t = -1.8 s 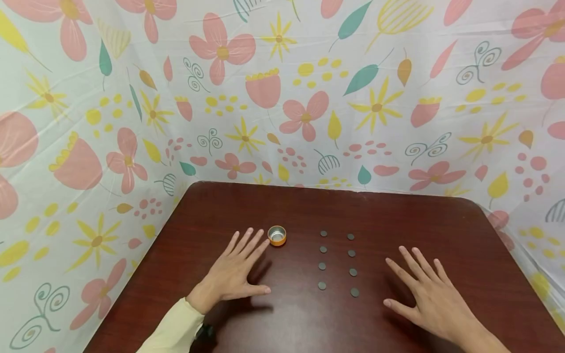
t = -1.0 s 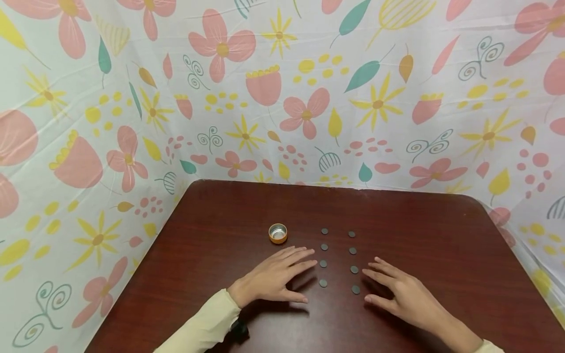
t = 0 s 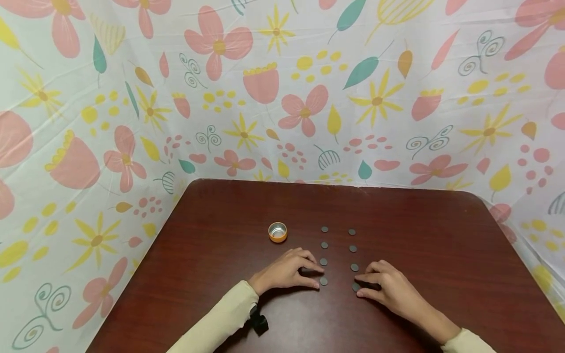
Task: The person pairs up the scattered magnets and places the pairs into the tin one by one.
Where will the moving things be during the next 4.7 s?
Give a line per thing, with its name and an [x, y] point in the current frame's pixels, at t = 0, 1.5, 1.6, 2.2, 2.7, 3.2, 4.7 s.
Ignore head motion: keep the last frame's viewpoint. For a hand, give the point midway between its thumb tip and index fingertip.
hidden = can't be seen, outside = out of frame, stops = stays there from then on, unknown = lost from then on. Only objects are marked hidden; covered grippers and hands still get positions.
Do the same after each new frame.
dark gray disc magnet: [323, 281] [333, 284] stops
dark gray disc magnet: [356, 287] [347, 285] [346, 284] [344, 285] stops
left hand: [332, 281] [343, 284] [344, 284] [346, 284] [339, 265] [299, 227] [291, 232]
right hand: [365, 287] [355, 287] [354, 287] [352, 287] [352, 286] [347, 282] [343, 286]

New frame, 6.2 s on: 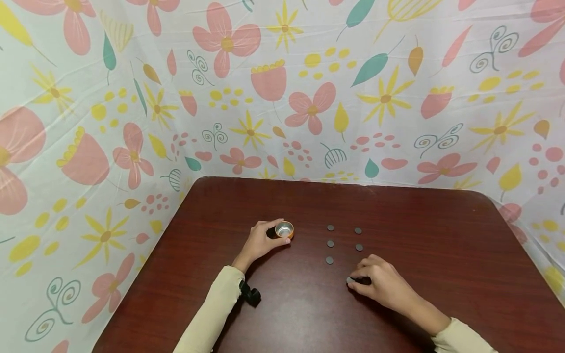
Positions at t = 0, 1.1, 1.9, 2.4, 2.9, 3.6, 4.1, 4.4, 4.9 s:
dark gray disc magnet: [350, 280] [340, 260] [311, 229] [291, 218] [283, 223] hidden hidden hidden hidden
dark gray disc magnet: [355, 280] [345, 260] [314, 228] [295, 218] [287, 223] hidden hidden hidden hidden
left hand: [296, 230] [296, 231] [296, 230] [297, 230] [297, 230] [296, 230] [293, 226] [309, 230] [336, 253]
right hand: [358, 284] [350, 263] [319, 231] [300, 220] [293, 226] [295, 229] [323, 224] [353, 228] [376, 255]

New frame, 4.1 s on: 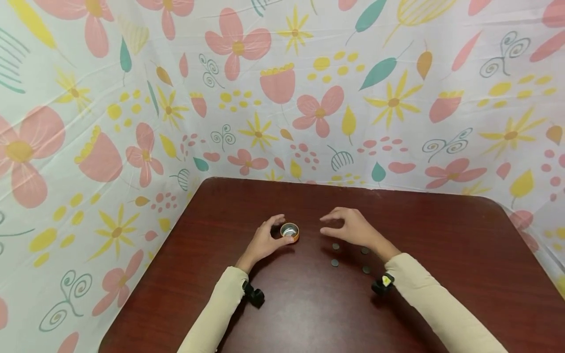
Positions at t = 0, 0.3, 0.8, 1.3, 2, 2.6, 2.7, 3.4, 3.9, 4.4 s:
dark gray disc magnet: [335, 263] [335, 263] [335, 263] [335, 263] [337, 264] [343, 264] [345, 264] stops
dark gray disc magnet: [365, 270] [365, 270] [365, 270] [365, 270] [366, 269] [360, 267] [360, 267] [354, 265] stops
left hand: [298, 227] [314, 232] [342, 256] [345, 263] [346, 265] [353, 265] [355, 266] stops
right hand: [329, 226] [359, 231] [382, 258] [375, 269] [374, 271] [368, 270] [366, 270] [362, 269] stops

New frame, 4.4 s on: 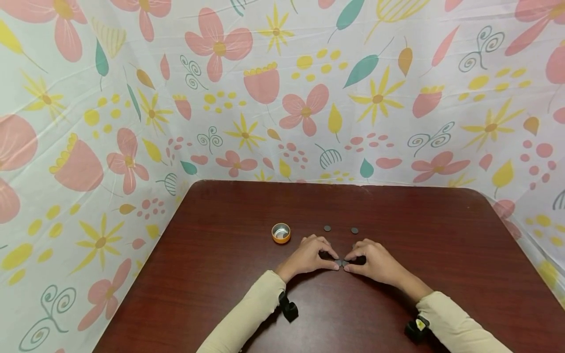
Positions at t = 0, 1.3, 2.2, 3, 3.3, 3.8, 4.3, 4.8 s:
dark gray disc magnet: [339, 262] [337, 263] [336, 263] [342, 261] [343, 258] [335, 242] [307, 225] [283, 221]
dark gray disc magnet: [344, 263] [345, 263] [343, 262] [346, 260] [348, 257] [339, 242] [311, 225] [287, 221]
left hand: [349, 264] [316, 230] [292, 229] stops
right hand: [352, 266] [352, 263] [344, 265] [350, 263] [351, 260] [343, 246] [315, 228] [292, 223]

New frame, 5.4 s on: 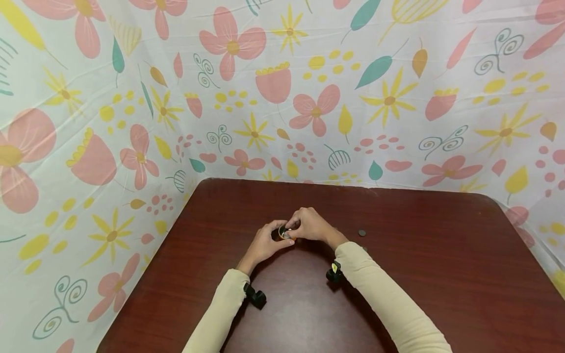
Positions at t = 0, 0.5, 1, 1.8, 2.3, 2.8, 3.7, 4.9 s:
dark gray disc magnet: [335, 245] [335, 245] [335, 245] [335, 245] [335, 245] [336, 245] [345, 246] [347, 245]
dark gray disc magnet: [363, 249] [363, 249] [363, 249] [363, 249] [363, 249] [363, 248] [354, 247] [352, 246]
left hand: [301, 232] [301, 231] [298, 227] [339, 240] [346, 245] [345, 246] [355, 248] [355, 244]
right hand: [294, 232] [296, 231] [323, 226] [378, 245] [374, 249] [372, 250] [362, 248] [361, 248]

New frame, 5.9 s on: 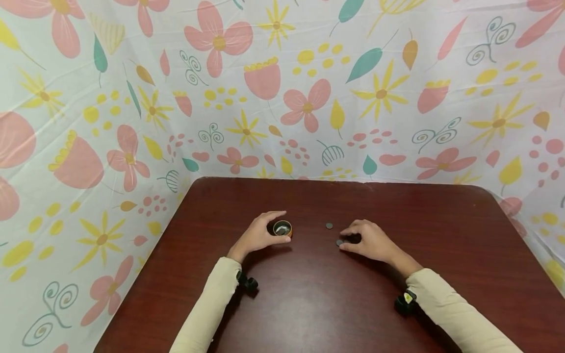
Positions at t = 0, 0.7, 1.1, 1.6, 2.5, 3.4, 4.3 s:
dark gray disc magnet: [339, 241] [338, 243] [338, 243] [342, 240] [343, 233] [301, 217] hidden
dark gray disc magnet: [344, 241] [344, 242] [343, 242] [347, 239] [348, 233] [304, 217] hidden
right hand: [349, 241] [346, 245] [346, 246] [350, 242] [350, 236] [308, 219] [291, 228]

